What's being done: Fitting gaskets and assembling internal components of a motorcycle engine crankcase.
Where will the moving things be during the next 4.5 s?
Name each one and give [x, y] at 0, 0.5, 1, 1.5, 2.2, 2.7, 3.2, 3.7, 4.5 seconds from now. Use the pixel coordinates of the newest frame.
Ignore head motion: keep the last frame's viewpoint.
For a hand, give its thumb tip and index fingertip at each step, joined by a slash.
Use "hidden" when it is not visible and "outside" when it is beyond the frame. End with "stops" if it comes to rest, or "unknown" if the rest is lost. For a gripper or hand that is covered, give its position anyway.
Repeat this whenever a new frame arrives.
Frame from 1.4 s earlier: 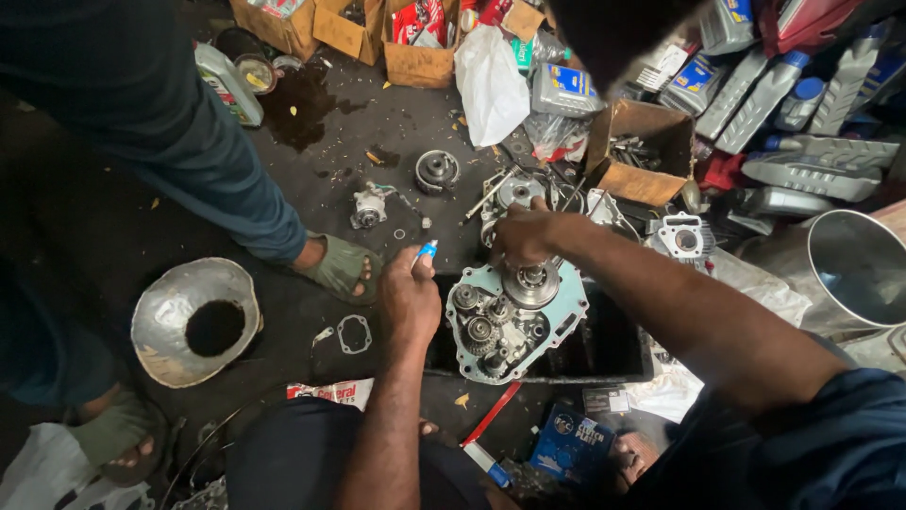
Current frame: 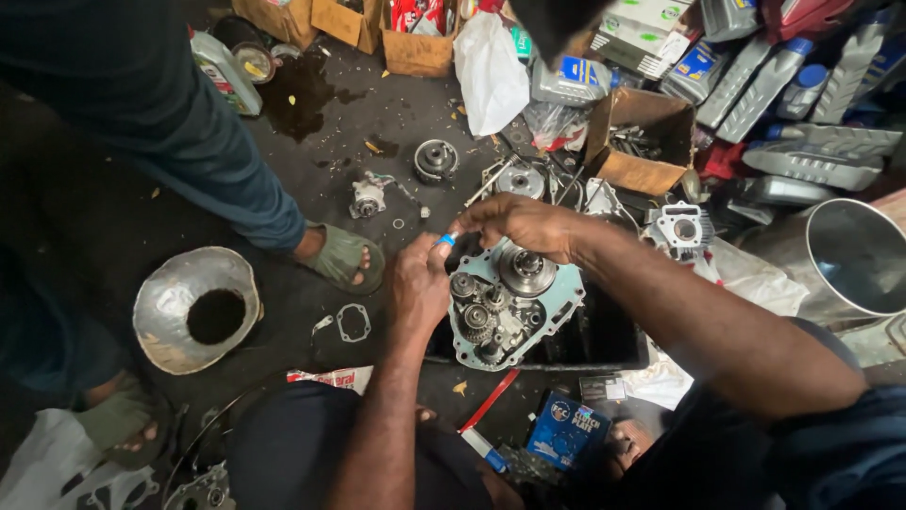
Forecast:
small blue and white sealant tube: [444, 242] [422, 238] [422, 239] [424, 239] [427, 241] [428, 238] [429, 236] [429, 234] [507, 265]
left hand: [442, 242]/[442, 244] [423, 239]/[422, 244] [422, 243]/[423, 242] [426, 241]/[427, 238] [429, 242]/[430, 240] [430, 240]/[432, 241] [433, 238]/[433, 237] [428, 238]/[432, 235] [496, 269]/[501, 265]
right hand: [485, 246]/[454, 235] [530, 218]/[503, 214] [549, 225]/[517, 220] [531, 226]/[538, 216] [626, 310]/[568, 265] [626, 306]/[571, 260] [594, 361]/[579, 300] [580, 387]/[563, 314] [559, 357]/[552, 296]

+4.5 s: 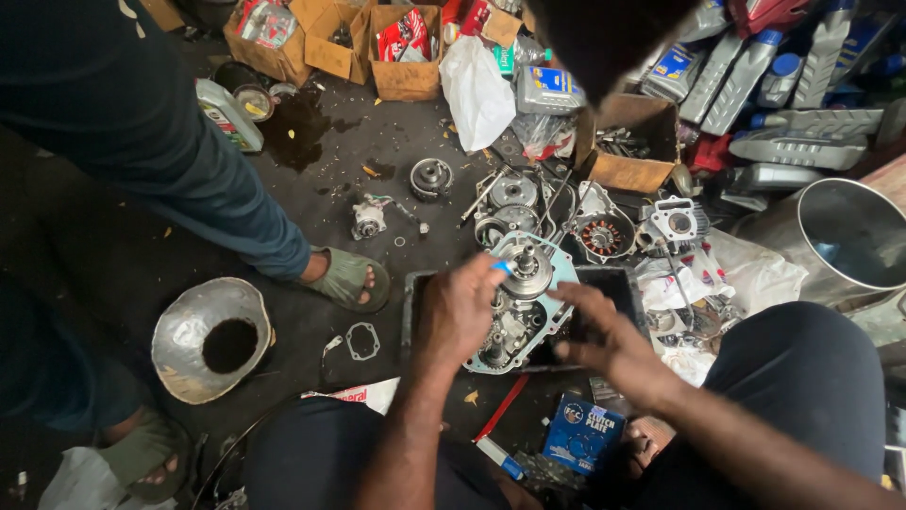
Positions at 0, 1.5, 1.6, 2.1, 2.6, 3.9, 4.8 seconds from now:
small blue and white sealant tube: [501, 268] [434, 239] [432, 238] [435, 239] [432, 239] [430, 243] [427, 245]
left hand: [491, 272]/[496, 269] [435, 244]/[435, 241] stops
right hand: [559, 352]/[547, 295] [496, 424]/[471, 343] [483, 415]/[466, 336] [475, 420]/[464, 337] [510, 438]/[496, 372] [578, 349]/[582, 297] [585, 310]/[609, 280]

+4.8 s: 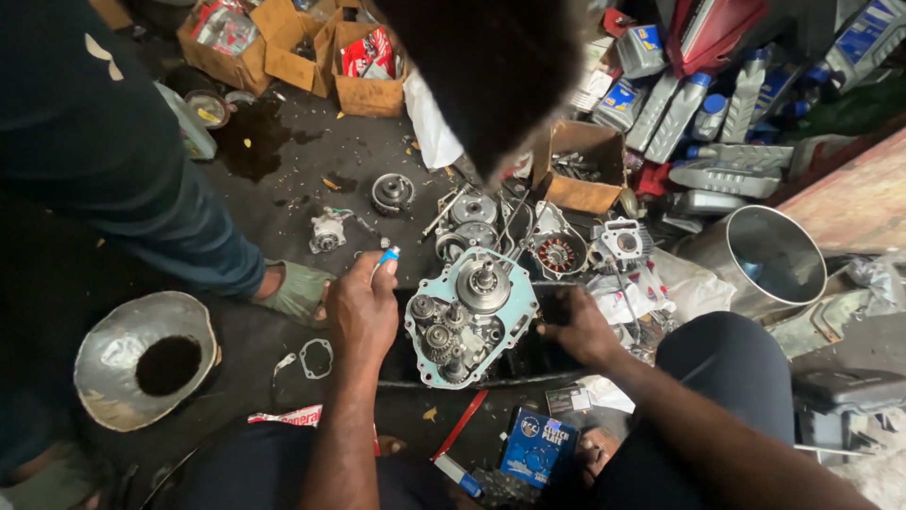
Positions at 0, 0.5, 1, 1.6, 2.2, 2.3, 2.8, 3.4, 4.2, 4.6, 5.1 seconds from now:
small blue and white sealant tube: [386, 259] [383, 252] [378, 253] [383, 253] [385, 255] [388, 255] [370, 249] [372, 252] [366, 337] hidden hidden
left hand: [391, 261]/[390, 260] [385, 256]/[382, 256] [381, 254]/[377, 252] [382, 254]/[380, 252] [380, 260]/[379, 262] [378, 272]/[379, 264] [362, 263]/[364, 253] [365, 260]/[364, 248] [367, 337]/[351, 318] [516, 435]/[512, 430] [527, 401]/[507, 371]
right hand: [541, 322]/[563, 293] [526, 270]/[518, 242] [452, 255]/[451, 246] [483, 239]/[486, 208] [425, 245]/[396, 246] [420, 249]/[398, 249] [439, 272]/[412, 262] [422, 280]/[411, 260] [496, 239]/[471, 240] [531, 274]/[513, 240] [516, 415]/[504, 347]

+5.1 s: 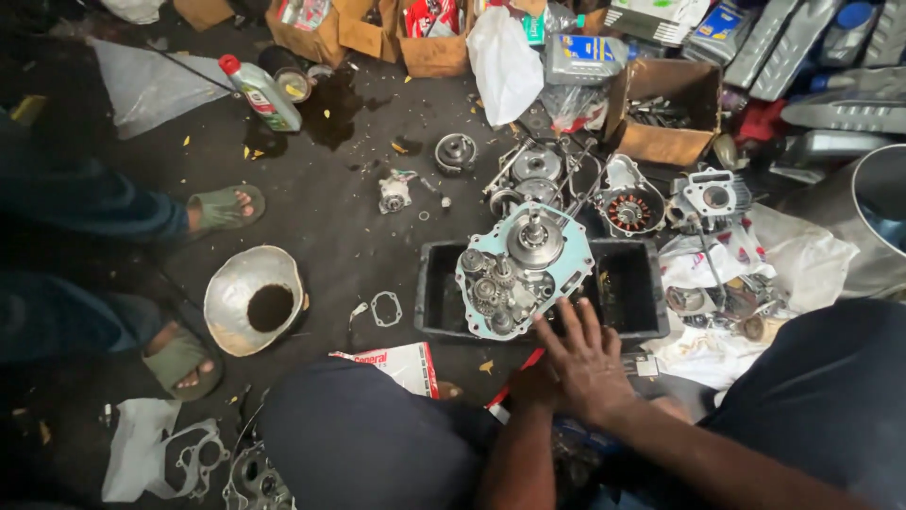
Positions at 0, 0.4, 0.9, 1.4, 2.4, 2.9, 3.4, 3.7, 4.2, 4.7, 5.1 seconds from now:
left hand: [571, 363]/[553, 331] [573, 385]/[560, 334] [455, 341]/[452, 293] [493, 396]/[477, 323] [462, 334]/[442, 277] [447, 307]/[448, 263] [477, 352]/[450, 283] [486, 390]/[459, 316] [509, 393]/[506, 330] [520, 395]/[506, 326] [515, 385]/[499, 364]
right hand: [546, 374]/[537, 306] [540, 390]/[496, 334] [550, 383]/[507, 322] [593, 329]/[585, 267] [627, 280]/[592, 234] [553, 350]/[539, 319] [536, 393]/[511, 316] [545, 379]/[526, 310] [547, 364]/[526, 307] [581, 335]/[585, 272] [603, 279]/[599, 249]

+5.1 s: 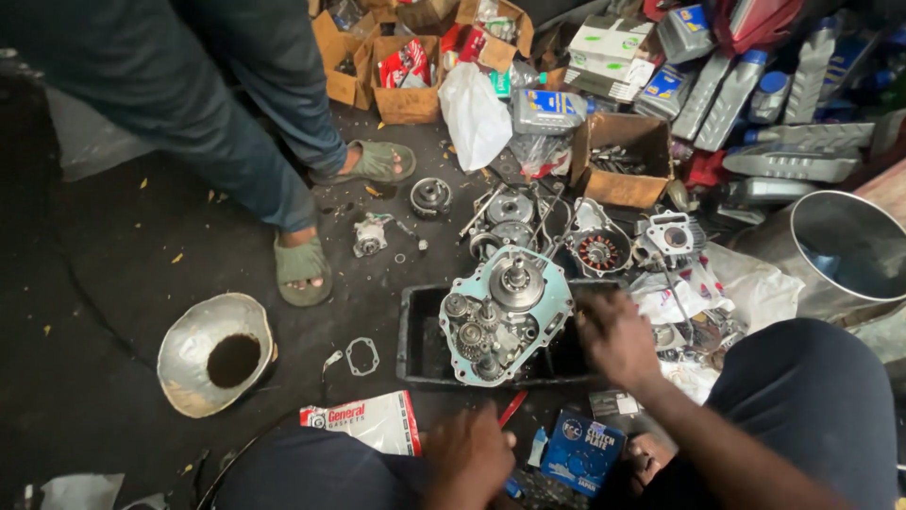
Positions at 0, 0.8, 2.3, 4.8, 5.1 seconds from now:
left hand: [506, 437]/[488, 415] [464, 424]/[429, 361] [506, 456]/[483, 377] [510, 401]/[515, 377] [539, 443]/[508, 367]
right hand: [583, 322]/[576, 293] [489, 244]/[491, 238] [546, 428]/[520, 369] [595, 362]/[597, 286] [584, 374]/[587, 296]

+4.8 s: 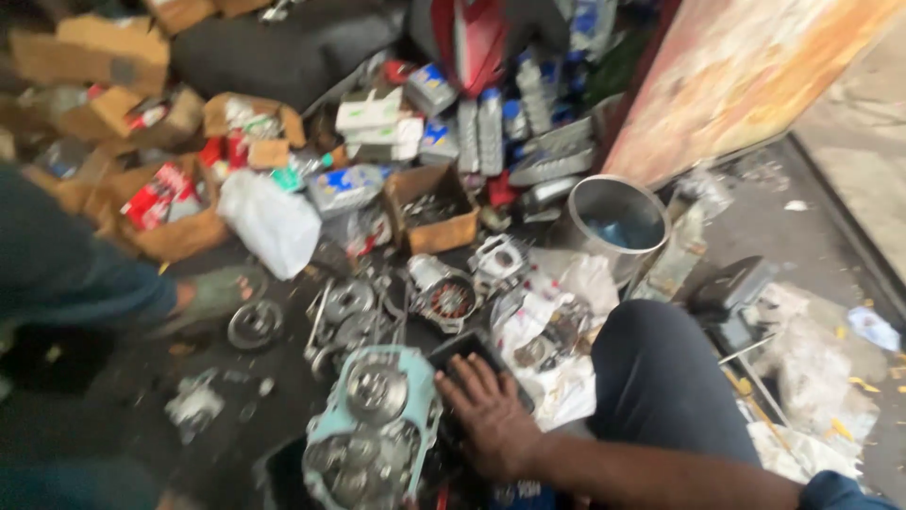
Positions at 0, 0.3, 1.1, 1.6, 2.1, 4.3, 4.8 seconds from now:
left hand: [431, 502]/[421, 480] outside/[398, 499] outside/[394, 509] outside outside unknown
right hand: [468, 457]/[438, 377] [465, 478]/[432, 395] [450, 397]/[404, 358] [447, 409]/[427, 389] [346, 380]/[327, 371] outside outside

